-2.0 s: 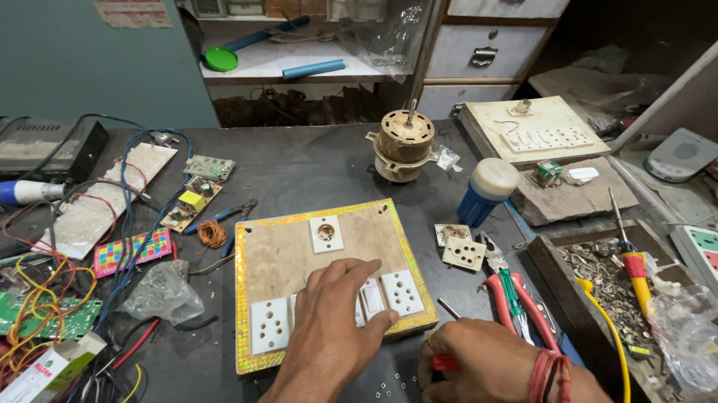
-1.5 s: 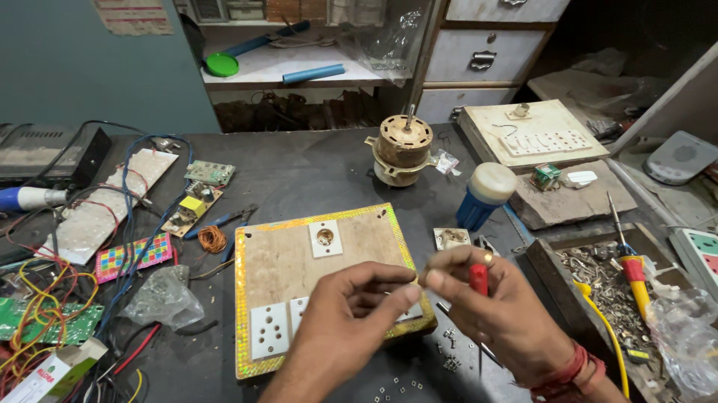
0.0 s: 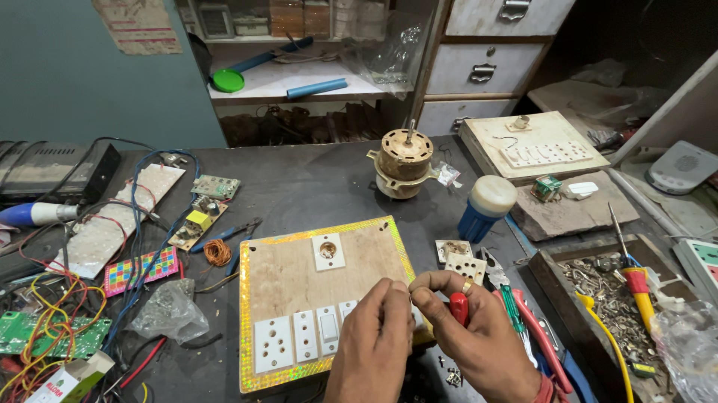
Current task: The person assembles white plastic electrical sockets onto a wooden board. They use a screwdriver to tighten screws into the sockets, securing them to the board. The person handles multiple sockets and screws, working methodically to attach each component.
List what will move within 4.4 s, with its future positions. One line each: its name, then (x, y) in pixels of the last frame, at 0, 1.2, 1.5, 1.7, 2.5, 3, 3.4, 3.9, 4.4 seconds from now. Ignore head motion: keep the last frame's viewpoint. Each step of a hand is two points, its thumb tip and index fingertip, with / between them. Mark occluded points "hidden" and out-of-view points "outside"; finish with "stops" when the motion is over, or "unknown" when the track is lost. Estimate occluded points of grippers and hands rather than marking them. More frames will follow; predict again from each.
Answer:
small metal screw: (408, 293) (409, 291) (408, 290) (410, 291) (414, 288) (420, 282) (418, 280) (415, 280) (410, 280)
left hand: (401, 284)/(402, 303) (390, 277)/(396, 323) (387, 264)/(400, 293) (388, 271)/(402, 326) (379, 268)/(406, 338) (422, 288)/(419, 288) (411, 289)/(411, 285) (410, 288)/(411, 276) (404, 286)/(400, 281)
right hand: (420, 296)/(411, 297) (422, 293)/(412, 294) (422, 292)/(413, 294) (424, 290)/(413, 293) (425, 286)/(417, 291) (431, 285)/(422, 286) (430, 283)/(422, 299) (429, 283)/(419, 301) (418, 294)/(414, 287)

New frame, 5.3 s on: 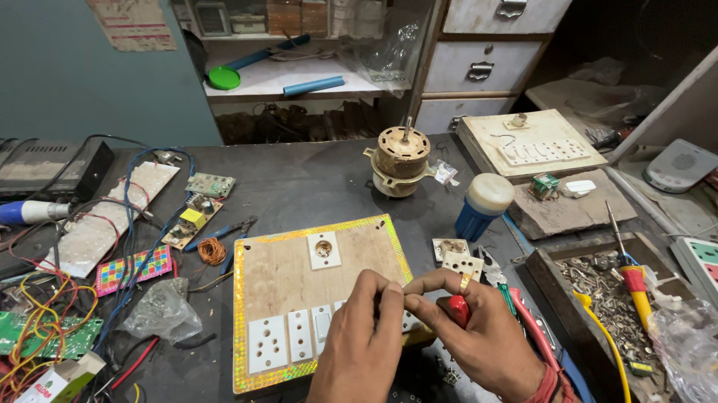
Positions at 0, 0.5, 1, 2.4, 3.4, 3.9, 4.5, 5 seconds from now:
red-handled screwdriver: (459, 311) (457, 313) (474, 309) (443, 326) (445, 332) (448, 323) (448, 326) (457, 315)
small metal screw: (402, 293) (400, 299) hidden (404, 335) stops
left hand: (403, 291)/(403, 293) (390, 285)/(392, 325) (415, 378)/(400, 384) (393, 347)/(376, 285) stops
right hand: (414, 307)/(407, 299) (411, 309)/(406, 303) (430, 321)/(429, 322) (418, 340)/(408, 323) (427, 346)/(412, 330) (419, 335)/(415, 320) (419, 333)/(412, 316) (428, 316)/(418, 289)

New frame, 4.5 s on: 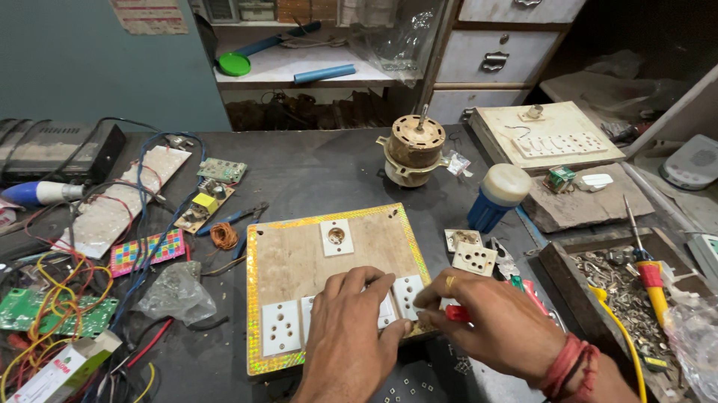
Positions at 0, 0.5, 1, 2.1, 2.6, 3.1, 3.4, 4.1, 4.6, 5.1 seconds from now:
red-handled screwdriver: (459, 315) (468, 304) (459, 271) (462, 269) (455, 287) (457, 289) (452, 288) (453, 279) (452, 282) (446, 279)
right hand: (430, 322)/(422, 305) (439, 305)/(428, 278) (466, 253)/(463, 228) (438, 274)/(457, 229) (461, 284)/(462, 244) (452, 283)/(460, 238) (450, 283)/(455, 236) (459, 279)/(458, 229) (450, 271)/(453, 227) (446, 281)/(444, 234)

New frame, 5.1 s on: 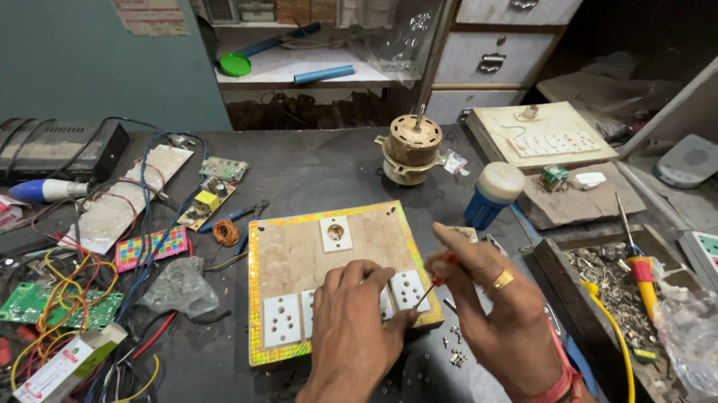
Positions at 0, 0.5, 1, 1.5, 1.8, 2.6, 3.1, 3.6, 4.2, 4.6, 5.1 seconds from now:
left hand: (409, 318)/(390, 271) (411, 320)/(390, 270) (410, 320)/(388, 271) (411, 320)/(389, 271) (409, 320)/(388, 273) (410, 320)/(389, 273) (412, 319)/(389, 272) (409, 320)/(388, 271) (408, 322)/(386, 273) (372, 328)/(370, 274) (372, 326)/(365, 267)
right hand: (441, 277)/(439, 231) (445, 273)/(445, 230) (438, 275)/(439, 229) (443, 275)/(445, 225) (439, 272)/(447, 230) (436, 276)/(443, 230) (440, 285)/(437, 233) (436, 278)/(441, 229) (435, 278)/(438, 227) (440, 280)/(445, 229) (438, 275)/(449, 218)

